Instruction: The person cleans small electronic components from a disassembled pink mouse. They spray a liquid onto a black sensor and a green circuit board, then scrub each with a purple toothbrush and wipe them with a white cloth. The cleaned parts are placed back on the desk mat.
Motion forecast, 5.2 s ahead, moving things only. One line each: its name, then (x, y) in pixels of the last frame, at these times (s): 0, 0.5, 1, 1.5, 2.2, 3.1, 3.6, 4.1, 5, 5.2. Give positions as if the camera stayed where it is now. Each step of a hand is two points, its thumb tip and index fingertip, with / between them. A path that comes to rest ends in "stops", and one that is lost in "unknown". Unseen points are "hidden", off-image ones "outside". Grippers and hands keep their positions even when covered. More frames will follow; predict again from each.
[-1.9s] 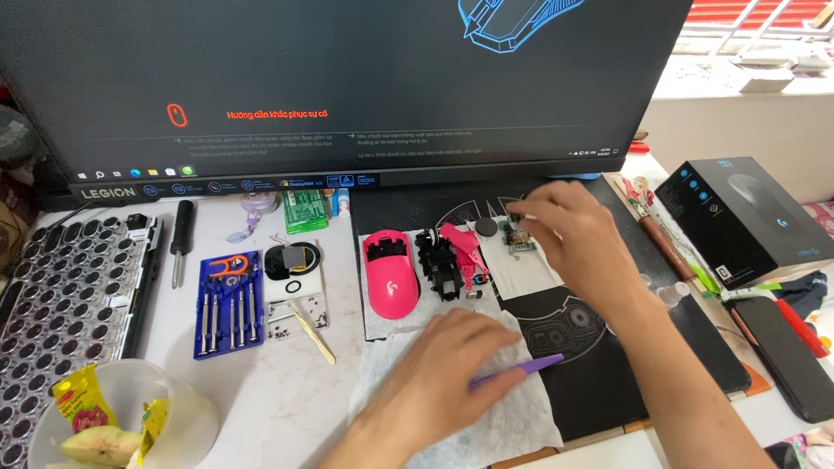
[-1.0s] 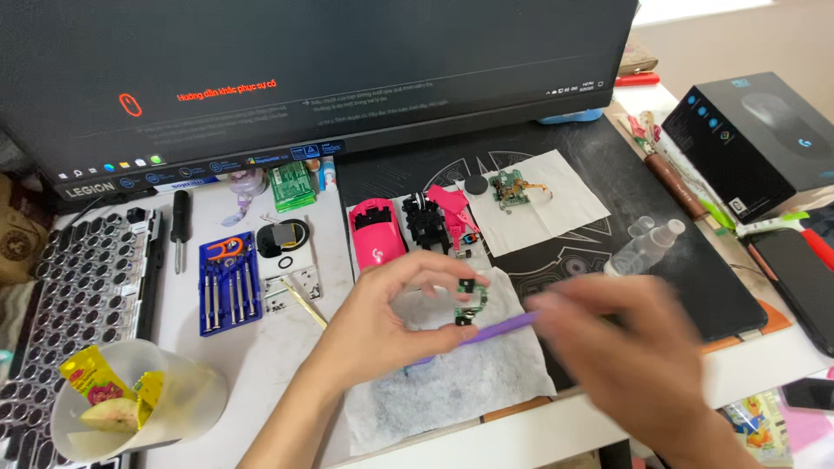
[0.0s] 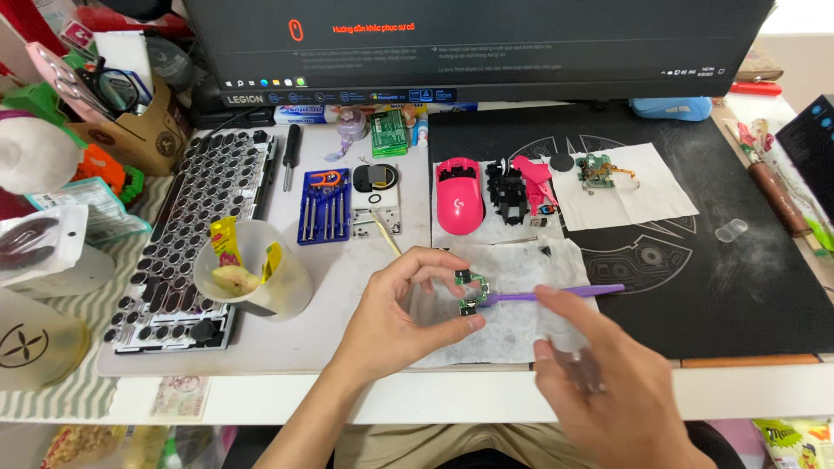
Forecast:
small green circuit board with black switches: (472, 292) (472, 292) (473, 293) (469, 299) (466, 306) (447, 269) (475, 235) (472, 239) (472, 247) (474, 251)
clear spray bottle: (571, 347) (563, 343) (558, 358) (565, 364) (545, 347) (733, 231) (702, 222) stops
purple toothbrush: (547, 294) (547, 294) (547, 294) (547, 294) (547, 294) (547, 294) (530, 300) (548, 269) (572, 248) (553, 253)
left hand: (481, 322)/(465, 271) (480, 323)/(466, 273) (481, 323)/(466, 275) (479, 327)/(472, 280) (486, 330)/(491, 285) (466, 295)/(473, 249) (492, 265)/(493, 215) (486, 264)/(487, 218) (490, 270)/(487, 226) (492, 273)/(490, 227)
right hand: (545, 349)/(552, 293) (537, 351)/(542, 300) (535, 371)/(542, 317) (537, 372)/(535, 309) (530, 363)/(523, 312) (739, 225)/(797, 199) (535, 293)/(527, 276) (552, 259)/(537, 247) (555, 233)/(542, 229) (546, 238)/(530, 233)

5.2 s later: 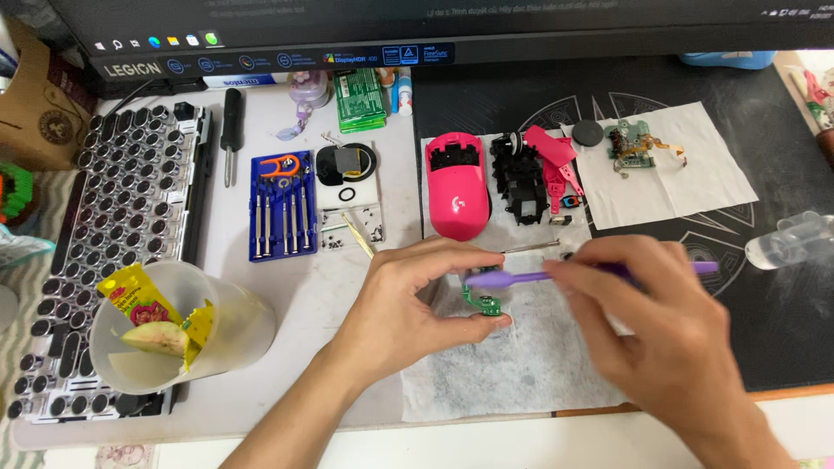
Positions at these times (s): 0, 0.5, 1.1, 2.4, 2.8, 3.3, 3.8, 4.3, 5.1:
purple toothbrush: (580, 274) (605, 267) (605, 272) (619, 266) (620, 268) (598, 288) (608, 285) (593, 287) (600, 299)
left hand: (506, 323)/(502, 262) (508, 325)/(505, 263) (507, 320)/(505, 262) (507, 327)/(506, 268) (508, 327)/(507, 269) (508, 333)/(510, 275) (506, 331)/(510, 274) (512, 333)/(514, 273) (496, 321)/(497, 266)
right hand: (580, 276)/(558, 269) (586, 270)/(568, 264) (581, 273)/(563, 267) (595, 270)/(581, 263) (597, 270)/(583, 265) (571, 296)/(549, 289) (577, 296)/(558, 286) (572, 293)/(549, 283) (568, 310)/(550, 298)

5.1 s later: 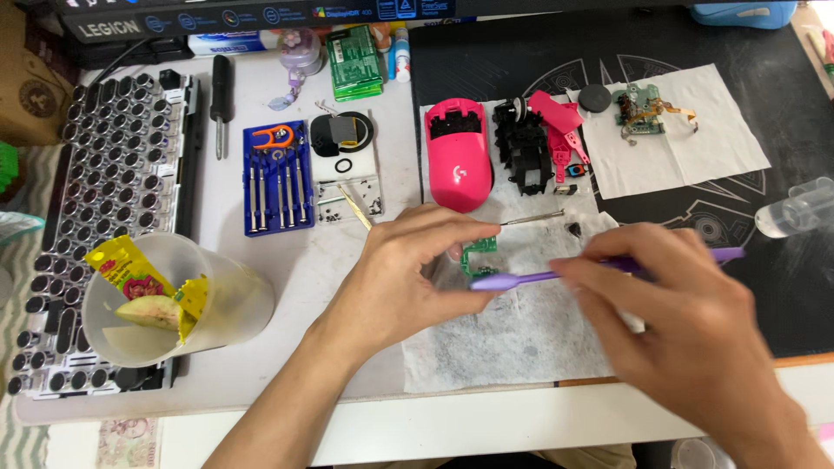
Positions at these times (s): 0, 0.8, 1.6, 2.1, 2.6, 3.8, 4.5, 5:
small green circuit board with black switches: (478, 257) (479, 258) (503, 251) (511, 265) (509, 268) (504, 265) (507, 269) (495, 257)
purple toothbrush: (606, 267) (592, 272) (612, 238) (608, 245) (655, 246) (659, 251) (655, 247) (642, 250)
left hand: (498, 292)/(500, 235) (501, 294)/(502, 232) (511, 290)/(506, 217) (509, 303)/(511, 233) (507, 313)/(513, 238) (507, 305)/(511, 234) (504, 308)/(512, 235) (493, 300)/(503, 227)
right hand: (573, 278)/(555, 266) (574, 275)/(556, 265) (623, 237)/(615, 232) (621, 244)/(611, 241) (625, 241)/(613, 241) (622, 245)/(603, 245) (619, 240)/(603, 239) (615, 244)/(599, 240)

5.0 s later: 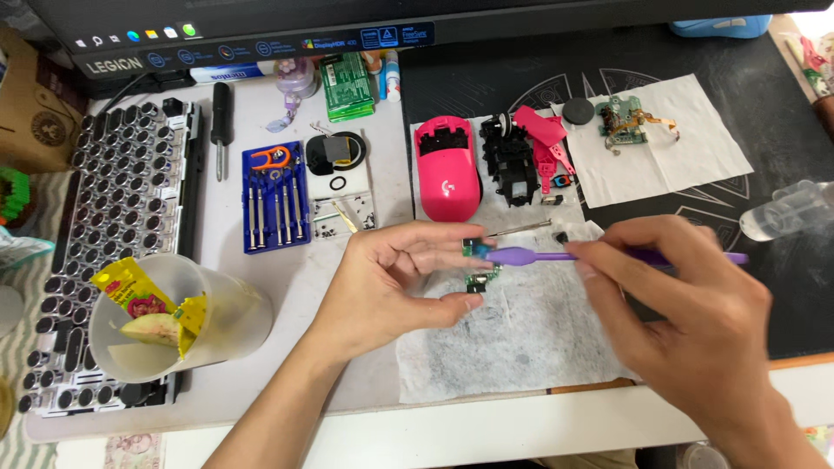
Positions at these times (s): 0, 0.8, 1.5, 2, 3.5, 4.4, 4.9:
small green circuit board with black switches: (480, 267) (477, 267) (471, 254) (482, 267) (463, 262) (470, 265) (475, 273)
purple toothbrush: (618, 257) (627, 254) (624, 264) (622, 263) (625, 260) (627, 258) (610, 236)
left hand: (478, 308)/(485, 238) (475, 307)/(480, 235) (472, 297)/(469, 224) (468, 299)/(490, 238) (471, 304)/(450, 239) (477, 310)/(458, 244) (481, 317)/(464, 252)
right hand: (593, 252)/(577, 249) (602, 245)/(589, 248) (601, 258)/(586, 257) (581, 270)/(569, 264) (584, 262)/(576, 262) (589, 261)/(581, 260) (620, 236)/(614, 235)

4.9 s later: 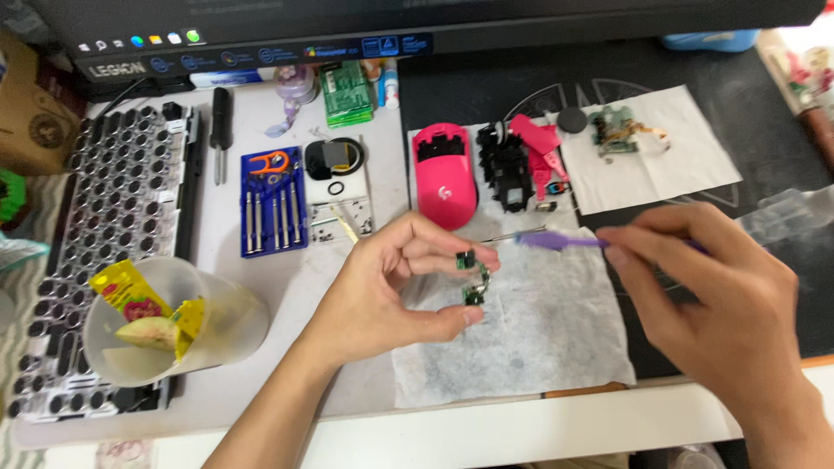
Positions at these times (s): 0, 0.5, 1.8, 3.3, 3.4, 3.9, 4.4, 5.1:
small green circuit board with black switches: (474, 278) (503, 303) (556, 333) hidden hidden hidden hidden hidden
purple toothbrush: (606, 242) (634, 200) (668, 246) stops
damp white wiping cloth: (511, 319) (511, 319) (511, 319) (478, 262) (478, 257) (491, 257) (448, 270) (446, 274)
left hand: (480, 320)/(464, 256) (494, 336)/(502, 277) (542, 366)/(560, 307) (586, 360)/(587, 339) (585, 365)/(587, 337) (576, 351)/(583, 325) (587, 318)/(588, 301) (585, 312)/(561, 316)
right hand: (616, 243)/(610, 242) (629, 207)/(624, 190) (659, 332)/(652, 317) (585, 294)/(571, 281) (588, 293)/(573, 274) (592, 337)/(579, 312) (618, 323)/(613, 299) (634, 308)/(636, 285)

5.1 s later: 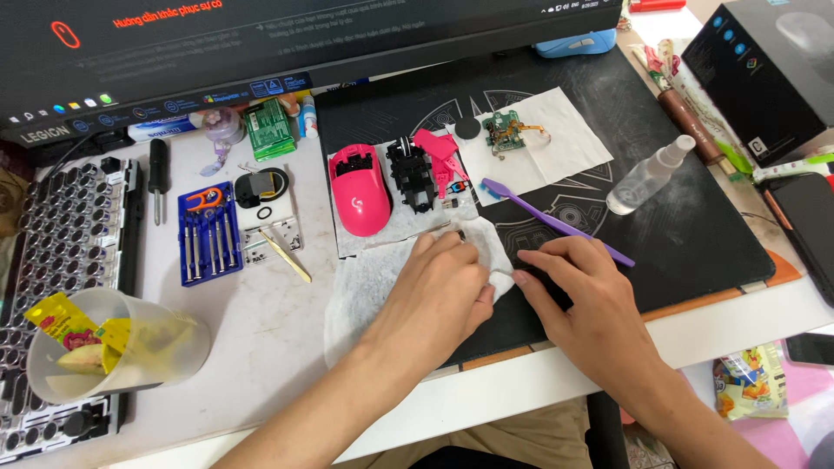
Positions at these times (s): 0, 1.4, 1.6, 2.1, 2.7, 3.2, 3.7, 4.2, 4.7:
damp white wiping cloth: (384, 280) (376, 310) (376, 293) (428, 294) (456, 286) (463, 273) (462, 271) (468, 259) (473, 271)
left hand: (488, 290)/(468, 297) (446, 380)/(444, 353) (444, 341)/(444, 330) (451, 314)/(446, 305) (458, 306)/(449, 306) (453, 310)/(455, 305) (457, 313)/(462, 304) (466, 302)/(461, 297) (468, 306)/(466, 304)
right hand: (519, 278)/(518, 258) (462, 326)/(446, 313) (462, 313)/(448, 307) (473, 307)/(459, 296) (507, 287)/(489, 281) (480, 292)/(477, 273) (482, 294)/(482, 273) (490, 302)/(480, 294) (492, 326)/(482, 302)

